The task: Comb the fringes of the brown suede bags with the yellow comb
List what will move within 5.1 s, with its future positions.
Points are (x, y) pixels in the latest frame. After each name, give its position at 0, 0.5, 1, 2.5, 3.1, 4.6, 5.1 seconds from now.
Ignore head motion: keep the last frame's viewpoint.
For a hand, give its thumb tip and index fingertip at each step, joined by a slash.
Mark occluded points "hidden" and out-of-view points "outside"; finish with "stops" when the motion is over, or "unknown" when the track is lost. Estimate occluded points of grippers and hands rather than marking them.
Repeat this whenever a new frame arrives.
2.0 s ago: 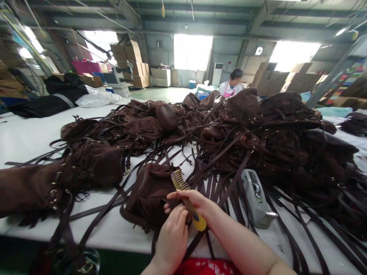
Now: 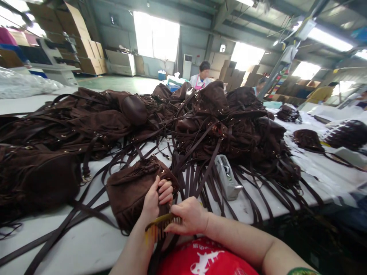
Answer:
yellow comb: (164, 222) (173, 198) (181, 178) (164, 209) (162, 194) (170, 176) (142, 203)
brown suede fringed bag: (138, 195) hidden hidden (128, 194) (130, 197) hidden (138, 241)

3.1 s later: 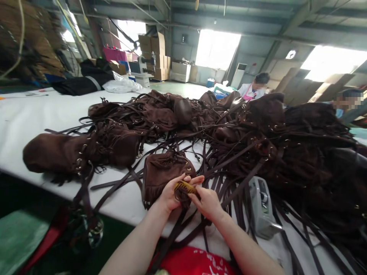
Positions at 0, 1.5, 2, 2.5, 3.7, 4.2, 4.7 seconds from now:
yellow comb: (189, 189) (200, 175) (175, 188) (216, 173) (198, 192) (193, 196) (191, 199)
brown suede fringed bag: (166, 180) hidden (166, 217) (178, 179) (181, 182) (181, 179) (183, 178)
right hand: (190, 195)/(195, 196) (195, 184)/(198, 181) (164, 208)/(175, 186) (214, 182)/(208, 184) (186, 192)/(189, 194) (183, 200)/(185, 203) (183, 207)/(184, 206)

